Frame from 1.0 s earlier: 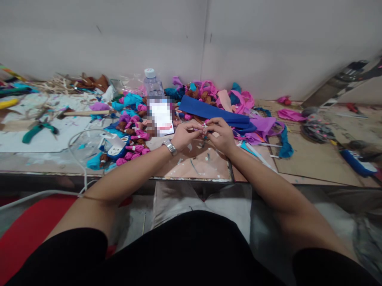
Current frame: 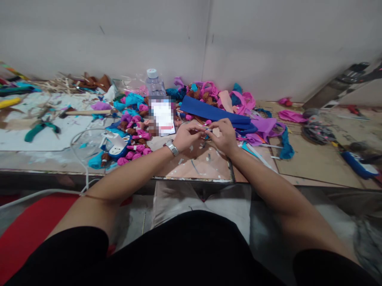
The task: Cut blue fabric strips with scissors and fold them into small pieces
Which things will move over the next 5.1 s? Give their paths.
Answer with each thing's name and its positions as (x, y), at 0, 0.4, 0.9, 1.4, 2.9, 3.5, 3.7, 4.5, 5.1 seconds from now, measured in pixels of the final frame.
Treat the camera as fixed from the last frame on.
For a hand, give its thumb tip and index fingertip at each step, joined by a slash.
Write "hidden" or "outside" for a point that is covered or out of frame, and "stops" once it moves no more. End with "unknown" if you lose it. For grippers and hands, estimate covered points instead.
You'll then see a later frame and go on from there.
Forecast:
left hand: (207, 133)/(205, 132) (208, 133)/(206, 133) (208, 133)/(205, 132) (208, 134)/(205, 130) (205, 131)/(202, 126) stops

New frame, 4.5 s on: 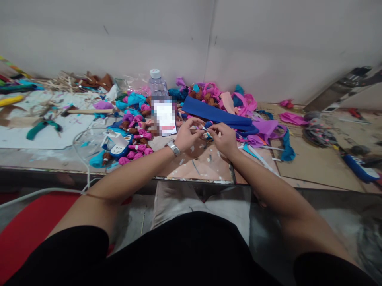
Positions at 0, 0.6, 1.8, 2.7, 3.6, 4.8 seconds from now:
left hand: (205, 132)/(202, 124) (205, 132)/(202, 125) (207, 132)/(203, 125) (210, 135)/(207, 134) stops

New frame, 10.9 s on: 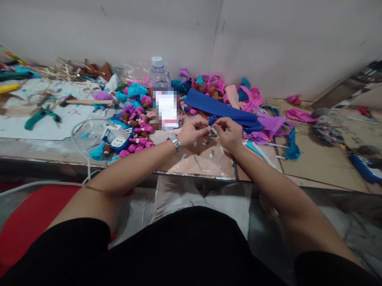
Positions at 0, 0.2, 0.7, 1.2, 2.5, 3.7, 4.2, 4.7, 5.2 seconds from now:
left hand: (214, 129)/(209, 128) (215, 131)/(209, 129) (214, 130)/(208, 128) (214, 128)/(207, 126) (214, 131)/(208, 129) (212, 127)/(203, 125) (208, 131)/(205, 130) (208, 135)/(210, 135) (214, 128)/(211, 128)
right hand: (214, 125)/(215, 126) (214, 125)/(215, 126) (213, 125)/(215, 127) (214, 125)/(213, 123) (212, 127)/(213, 127) (214, 130)/(211, 129) (211, 132)/(209, 135) (209, 135)/(207, 137) (213, 130)/(211, 131)

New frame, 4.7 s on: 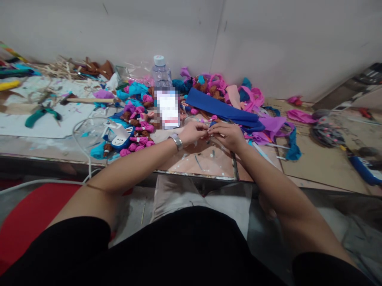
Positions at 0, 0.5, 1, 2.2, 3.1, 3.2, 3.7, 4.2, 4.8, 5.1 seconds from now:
left hand: (209, 135)/(211, 135) (215, 128)/(211, 128) (212, 127)/(206, 126) (215, 130)/(210, 129) stops
right hand: (210, 135)/(208, 136) (214, 130)/(212, 131) (212, 133)/(211, 132) (212, 128)/(215, 129) (212, 126)/(213, 124) (212, 126)/(213, 125) stops

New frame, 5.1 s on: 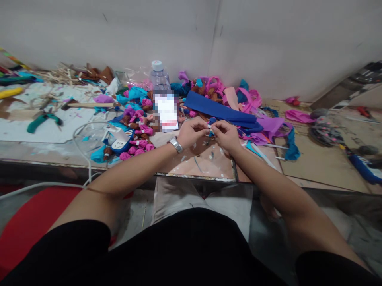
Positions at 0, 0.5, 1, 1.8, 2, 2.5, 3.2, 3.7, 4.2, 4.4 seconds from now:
left hand: (211, 131)/(208, 130) (212, 130)/(210, 128) (211, 129)/(209, 129) (207, 130)/(204, 131) stops
right hand: (212, 127)/(211, 129) (211, 127)/(210, 127) (210, 128)/(209, 127) (210, 129)/(214, 118) (210, 130)/(211, 118) (211, 131)/(209, 119) (209, 131)/(210, 118) (211, 128)/(213, 116) (210, 131)/(210, 117) (212, 132)/(208, 121)

